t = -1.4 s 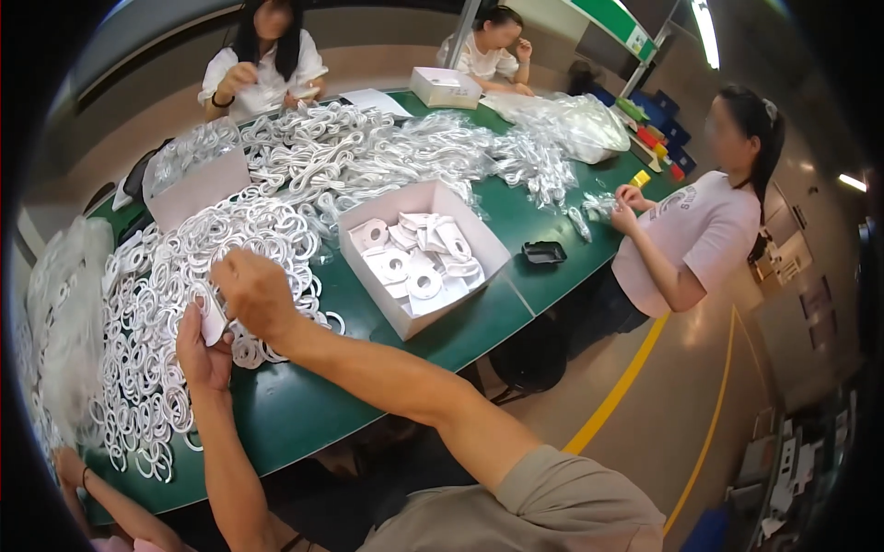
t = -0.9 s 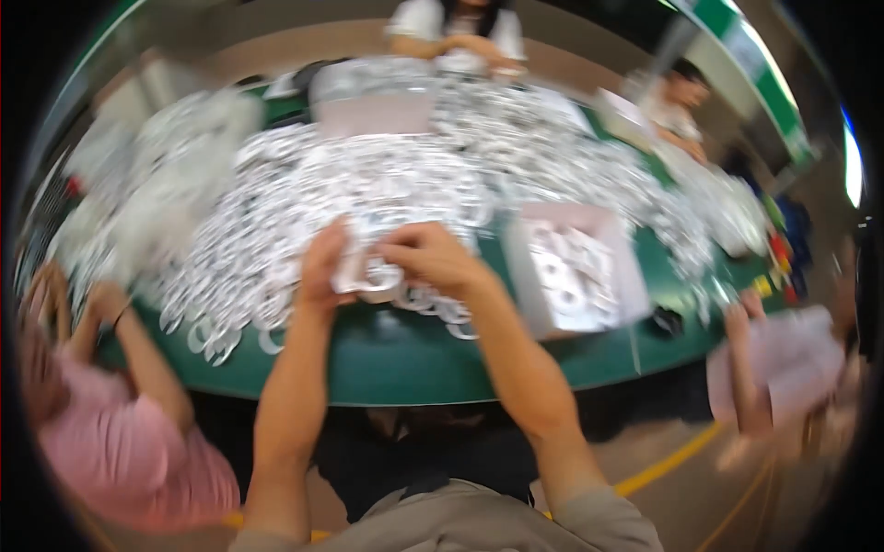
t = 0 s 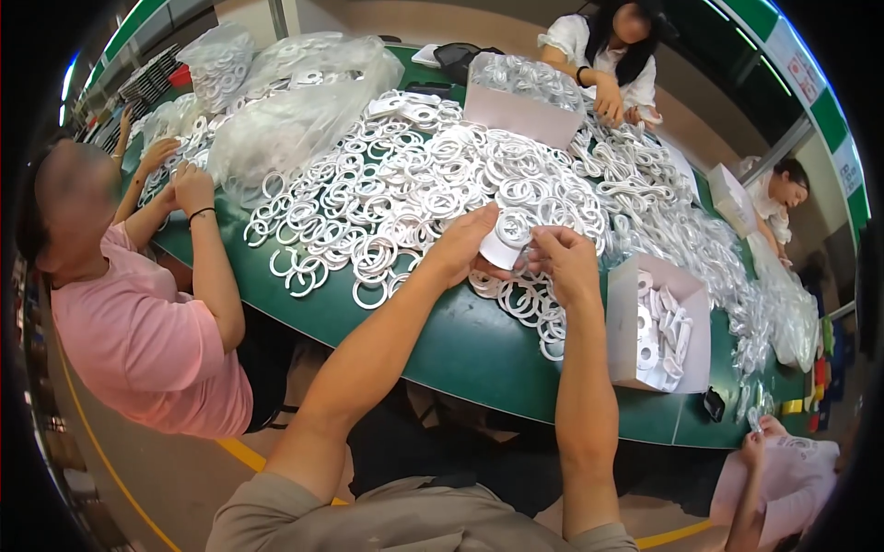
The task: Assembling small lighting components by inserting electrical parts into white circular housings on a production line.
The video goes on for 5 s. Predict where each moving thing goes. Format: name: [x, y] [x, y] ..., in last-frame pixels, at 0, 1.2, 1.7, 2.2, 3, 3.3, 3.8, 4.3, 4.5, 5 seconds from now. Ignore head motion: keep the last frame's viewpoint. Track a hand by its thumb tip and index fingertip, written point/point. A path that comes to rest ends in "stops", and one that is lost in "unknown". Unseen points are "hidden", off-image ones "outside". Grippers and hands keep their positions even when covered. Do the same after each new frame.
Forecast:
white plastic housing: [507, 237] [515, 242] [515, 248] [507, 244] [505, 247] [461, 236] [467, 267] [489, 268] [484, 274] hidden
white plastic ring: [517, 229] [523, 237] [525, 240] [515, 235] [512, 244] [509, 248] [504, 257] [498, 267] [495, 272] hidden
left hand: [492, 202]/[513, 219] [511, 253]/[528, 215] [513, 239]/[526, 222] [509, 231]/[522, 210] [504, 265]/[511, 236] [472, 237]/[466, 210] [480, 236]/[488, 243] [477, 234]/[482, 230] [494, 247]/[498, 252] [413, 173]/[451, 181]
right hand: [540, 229]/[534, 234] [515, 251]/[528, 247] [510, 255]/[524, 248] [514, 251]/[520, 250] [521, 257]/[520, 250] [479, 255]/[491, 225] [496, 241]/[503, 246] [495, 252]/[508, 249] [511, 244]/[518, 259] [654, 269]/[626, 253]

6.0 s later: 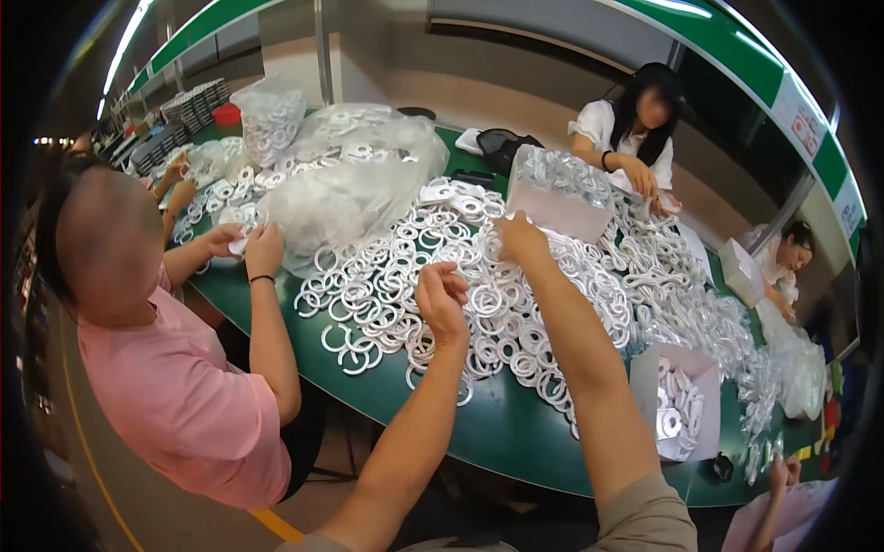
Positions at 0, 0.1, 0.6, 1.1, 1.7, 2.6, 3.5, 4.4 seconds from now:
white plastic housing: hidden [515, 213] [506, 239] [464, 265] [463, 265] [474, 270] [521, 302] [537, 331]
left hand: [422, 267]/[452, 268] [424, 266]/[454, 268] [473, 263]/[477, 264] [454, 261]/[458, 265] [447, 260]/[448, 257] [460, 264]/[462, 262] [514, 289]/[515, 286] [532, 306]/[542, 315]
right hand: [503, 256]/[497, 223] [507, 254]/[504, 224] [526, 250]/[530, 253] [537, 297]/[536, 281] [557, 293]/[559, 278] [572, 301]/[575, 294] [589, 295]/[583, 299] [594, 314]/[604, 309]

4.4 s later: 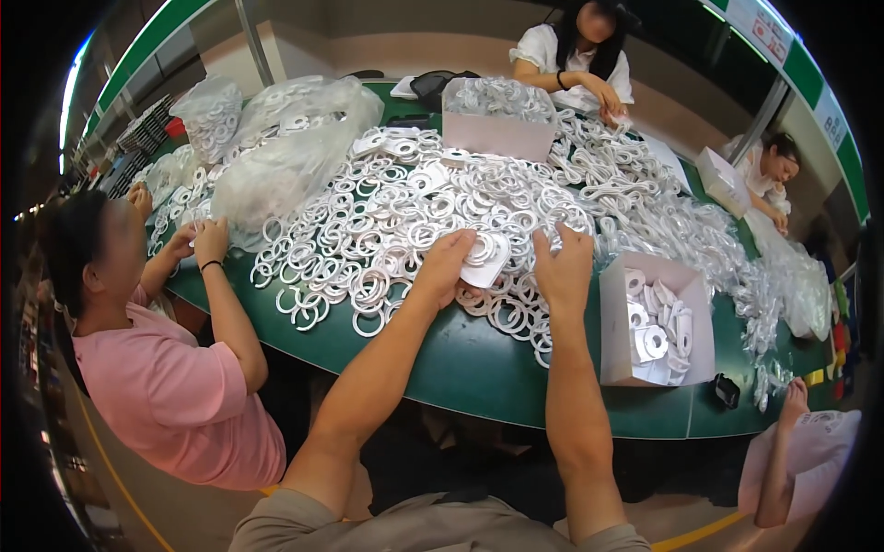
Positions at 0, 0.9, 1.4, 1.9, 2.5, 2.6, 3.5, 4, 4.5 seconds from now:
white plastic ring: hidden [502, 238] [519, 240] [519, 228] [510, 237] [507, 239] [497, 246] [504, 249] [494, 255]
left hand: [471, 233]/[487, 240] [474, 230]/[490, 237] [484, 236]/[489, 242] [475, 236]/[480, 243] [476, 235]/[484, 240] [473, 232]/[485, 239] [485, 247]/[488, 240] [488, 260]/[496, 237] [481, 249]/[493, 233]
right hand: [540, 230]/[553, 225] [506, 244]/[510, 239] [514, 241]/[523, 237] [531, 236]/[528, 236] [529, 233]/[527, 231] [526, 237]/[523, 239] [500, 261]/[511, 264] [494, 264]/[510, 258] [510, 259]/[504, 262]

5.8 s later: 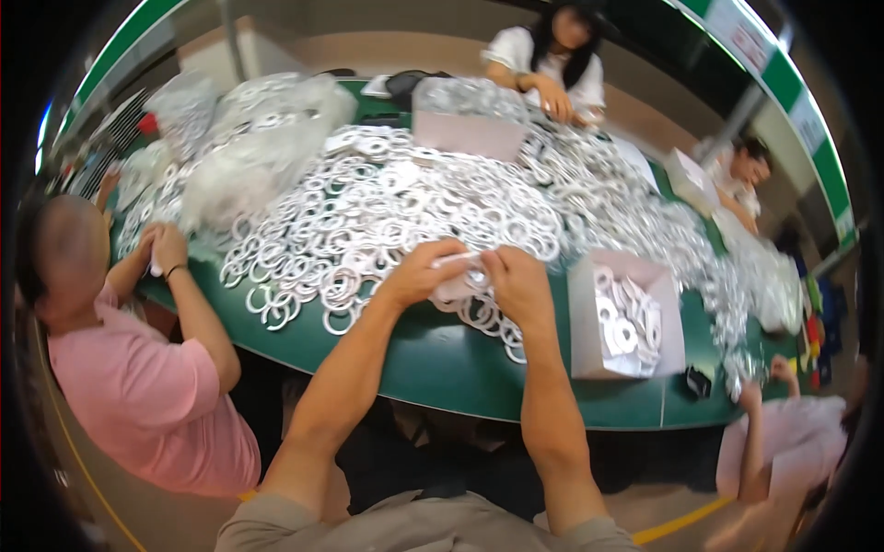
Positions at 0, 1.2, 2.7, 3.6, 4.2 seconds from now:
white plastic housing: [401, 177] [401, 177] [412, 212] [399, 214] [407, 218]
left hand: [464, 261]/[466, 263] [392, 214]/[403, 206] [367, 197]/[402, 183] [386, 202]/[399, 194] [397, 202]/[408, 198]
right hand: [484, 253]/[490, 266] [422, 173]/[423, 161] [463, 193]/[471, 195] [469, 261]/[474, 246] [440, 256]/[448, 248]

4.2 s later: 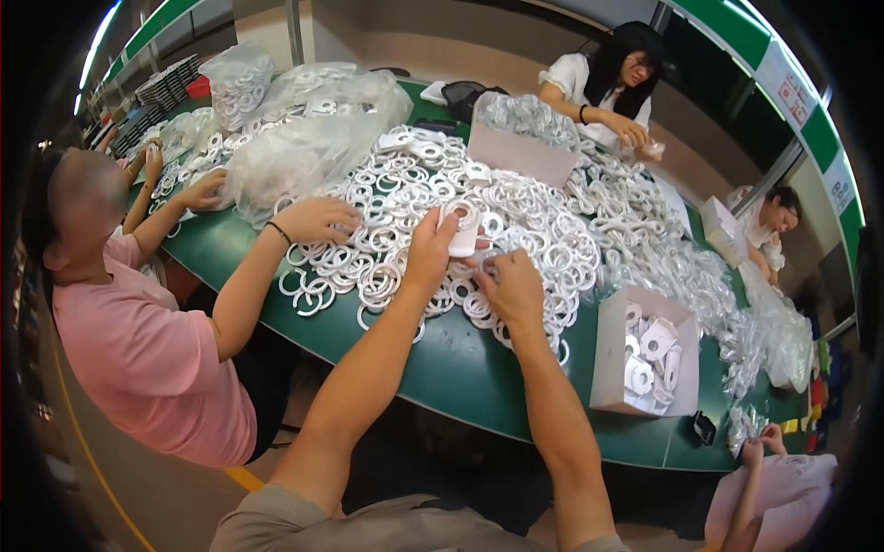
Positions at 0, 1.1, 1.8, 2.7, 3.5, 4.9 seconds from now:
white plastic housing: [460, 229] [459, 230] [489, 263] [495, 277] [502, 290] [514, 277]
white plastic ring: hidden [555, 261] [522, 284] [528, 278] [515, 283] [526, 276]
left hand: [456, 212]/[466, 210] [458, 216]/[468, 214] [489, 245]/[501, 248] [495, 252]/[507, 253] [500, 253]/[516, 268] [515, 283]/[528, 266]
right hand: [487, 272]/[495, 266] [563, 252]/[566, 251] [541, 269]/[534, 272] [549, 275]/[543, 278] [536, 281]/[531, 290] [508, 289]/[531, 279]

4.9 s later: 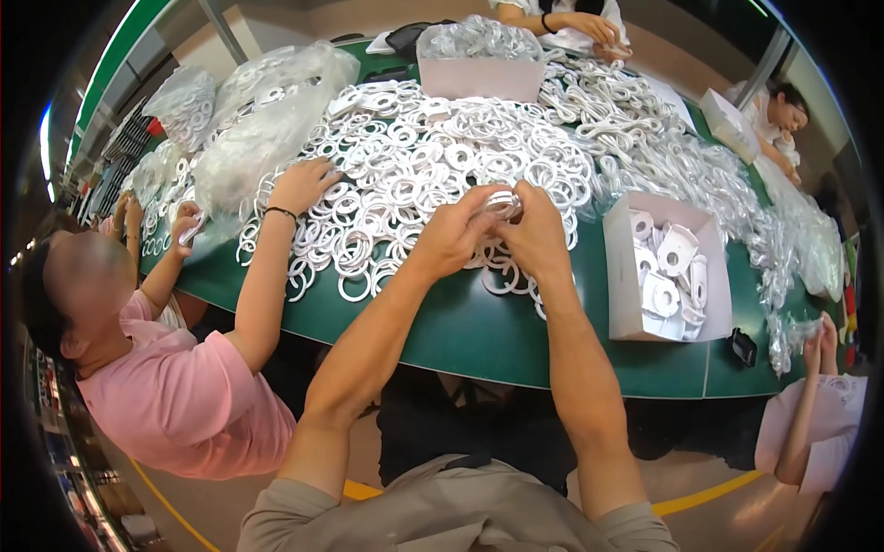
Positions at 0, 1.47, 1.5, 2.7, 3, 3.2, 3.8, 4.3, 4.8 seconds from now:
white plastic housing: [499, 207] [475, 215] [474, 213] [466, 198] [464, 205] [472, 220] hidden hidden hidden
white plastic ring: [503, 204] [488, 212] [487, 210] [483, 194] [480, 204] [486, 221] hidden hidden hidden
left hand: [491, 214]/[502, 192] [483, 220]/[481, 196] [481, 219]/[480, 196] [470, 208]/[463, 180] [467, 200]/[465, 187] [472, 215]/[474, 200] [405, 166]/[438, 158] [366, 166]/[397, 161] [395, 112]/[395, 119]
right hand: [486, 222]/[511, 205] [504, 220]/[508, 204] [502, 221]/[506, 205] [498, 211]/[495, 180] [494, 198]/[496, 190] [500, 202]/[502, 213] [650, 207]/[626, 208] [478, 148]/[484, 141] [474, 159]/[492, 136]

